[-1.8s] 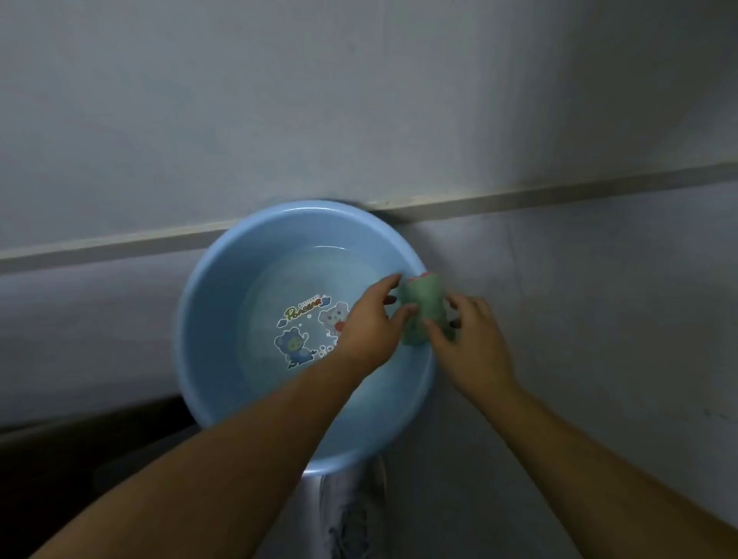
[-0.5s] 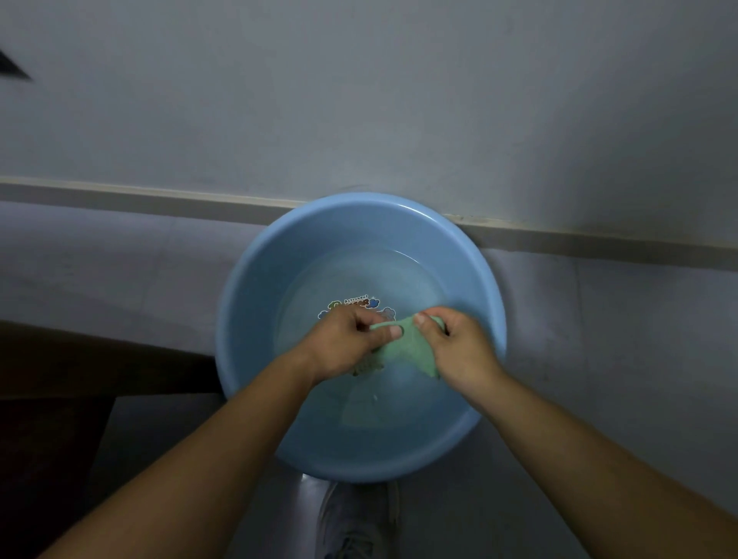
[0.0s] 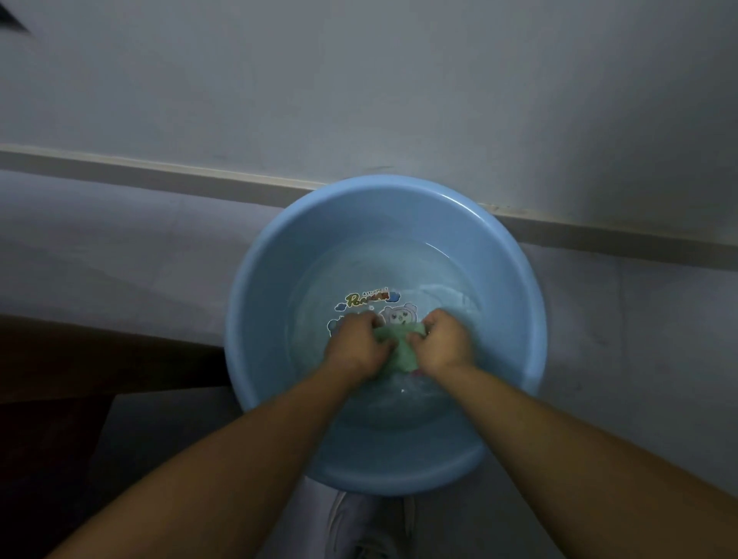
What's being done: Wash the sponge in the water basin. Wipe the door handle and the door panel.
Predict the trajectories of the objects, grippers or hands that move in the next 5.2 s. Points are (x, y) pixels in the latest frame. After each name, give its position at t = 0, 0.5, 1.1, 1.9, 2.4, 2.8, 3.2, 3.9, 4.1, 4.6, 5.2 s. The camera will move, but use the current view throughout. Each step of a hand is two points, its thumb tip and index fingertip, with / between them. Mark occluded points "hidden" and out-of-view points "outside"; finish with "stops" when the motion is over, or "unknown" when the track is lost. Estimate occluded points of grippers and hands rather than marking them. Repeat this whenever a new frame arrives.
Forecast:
green and pink sponge cloth: (401, 345) hidden hidden hidden (423, 355) hidden hidden hidden hidden hidden hidden
left hand: (392, 339)/(385, 334) (403, 302)/(408, 312) (392, 312)/(411, 339) (398, 306)/(418, 343) (410, 289)/(426, 306) unknown
right hand: (410, 335)/(420, 336) (411, 309)/(399, 321) (412, 315)/(395, 332) (421, 314)/(401, 332) (410, 311)/(406, 328) unknown

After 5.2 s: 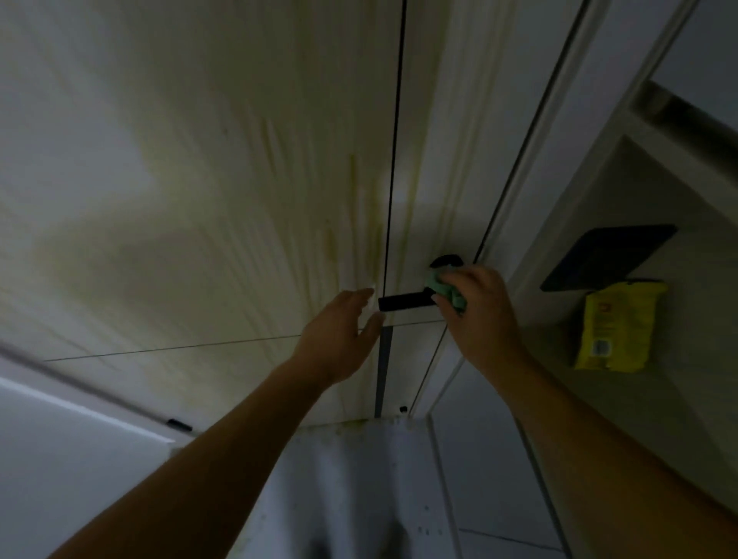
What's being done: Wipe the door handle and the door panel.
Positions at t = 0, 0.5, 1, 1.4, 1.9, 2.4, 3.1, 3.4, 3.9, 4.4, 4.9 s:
green and pink sponge cloth: (447, 288) (440, 287) (444, 287) (462, 290) (445, 319) (417, 322) (394, 327) (338, 328) hidden hidden hidden
left hand: (380, 310)/(371, 287) (380, 297)/(386, 300) (385, 307)/(385, 302) (385, 306)/(385, 303) (385, 303)/(385, 301) (380, 301)/(385, 298) (377, 298)/(377, 309) (294, 305)/(298, 316) outside unknown
right hand: (437, 303)/(443, 280) (461, 330)/(439, 282) (435, 295)/(453, 274) (470, 284)/(461, 280) (445, 316)/(443, 305) (419, 318)/(417, 299) (405, 304)/(392, 301) (343, 312)/(336, 308) unknown

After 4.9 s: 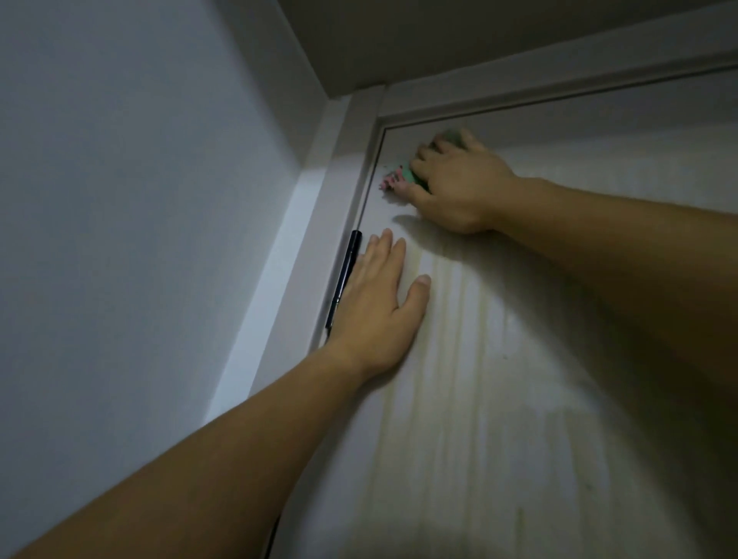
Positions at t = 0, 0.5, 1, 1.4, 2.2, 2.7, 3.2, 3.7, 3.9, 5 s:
green and pink sponge cloth: (411, 175) (407, 156) (386, 182) (383, 193) (413, 182) (467, 135) (478, 174) (547, 135) (547, 144) (675, 121)
left hand: (424, 276)/(400, 232) (421, 277)/(399, 232) (416, 273)/(399, 232) (415, 279)/(397, 232) (423, 283)/(404, 234) (422, 284)/(404, 236) (467, 267)/(451, 221) (497, 277)/(481, 227) (499, 273)/(482, 228) (597, 277)/(574, 235)
right hand: (397, 181)/(410, 161) (389, 169)/(399, 132) (382, 196)/(379, 170) (386, 215)/(374, 177) (411, 212)/(408, 166) (459, 159)/(460, 118) (474, 207)/(463, 164) (543, 167)/(539, 123) (543, 180)/(537, 132) (657, 167)/(655, 109)

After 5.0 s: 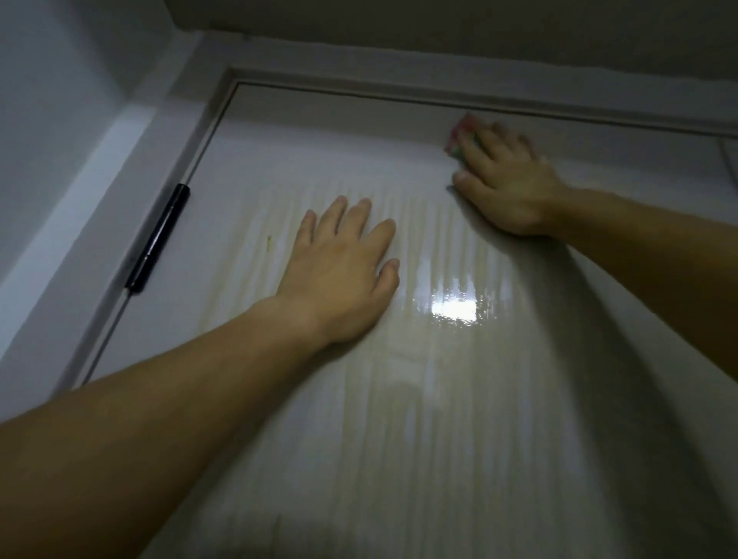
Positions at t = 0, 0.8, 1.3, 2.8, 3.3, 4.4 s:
green and pink sponge cloth: (466, 139) (521, 158) (618, 149) outside outside outside
left hand: (392, 256)/(386, 220) (499, 263)/(488, 221) (591, 279)/(571, 235) outside/(733, 265) outside/(730, 267) outside/(696, 272)
right hand: (450, 173)/(458, 126) (517, 190)/(512, 145) (605, 181)/(610, 136) outside outside outside

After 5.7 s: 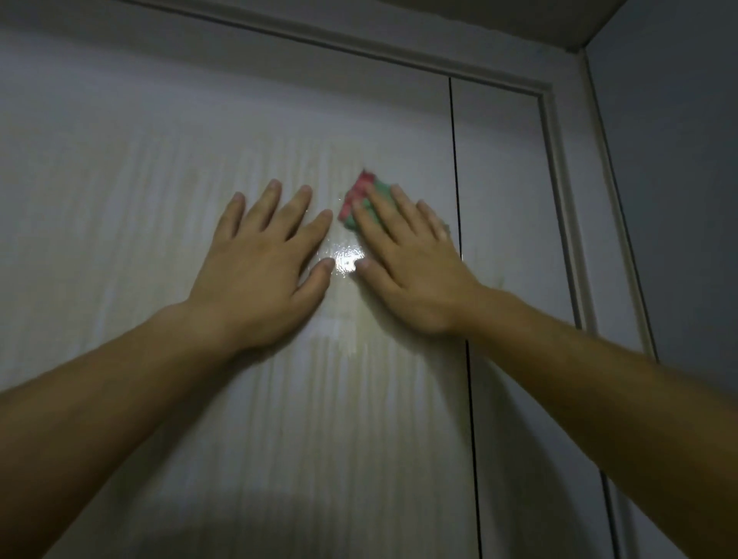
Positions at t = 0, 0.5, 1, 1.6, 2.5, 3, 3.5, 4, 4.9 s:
green and pink sponge cloth: (369, 203) (333, 182) (321, 120) (200, 190) (4, 148) outside outside outside outside
left hand: (328, 258)/(323, 210) (258, 250)/(256, 204) (206, 228)/(200, 174) (132, 221)/(136, 168) outside outside outside outside outside
right hand: (361, 251)/(361, 192) (337, 222)/(330, 170) (306, 154)/(318, 111) (202, 248)/(190, 184) outside/(7, 139) outside outside outside outside

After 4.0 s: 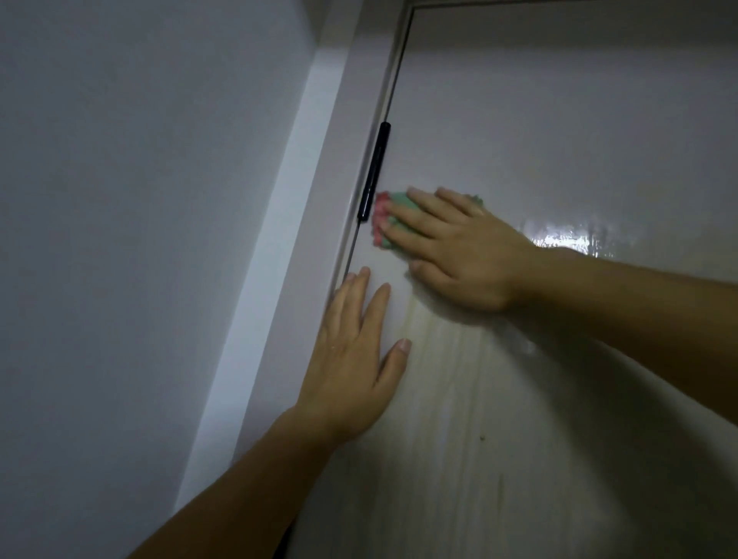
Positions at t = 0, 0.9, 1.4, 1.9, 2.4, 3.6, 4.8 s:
green and pink sponge cloth: (398, 220) (469, 265) (573, 215) (620, 249) (674, 318) outside outside
left hand: (407, 336)/(385, 276) (409, 346)/(391, 287) (488, 362)/(473, 297) (541, 376)/(528, 310) (631, 398)/(610, 328) outside outside
right hand: (407, 256)/(380, 208) (483, 310)/(459, 255) (564, 269)/(561, 207) (608, 311)/(603, 244) (689, 388)/(656, 313) outside outside

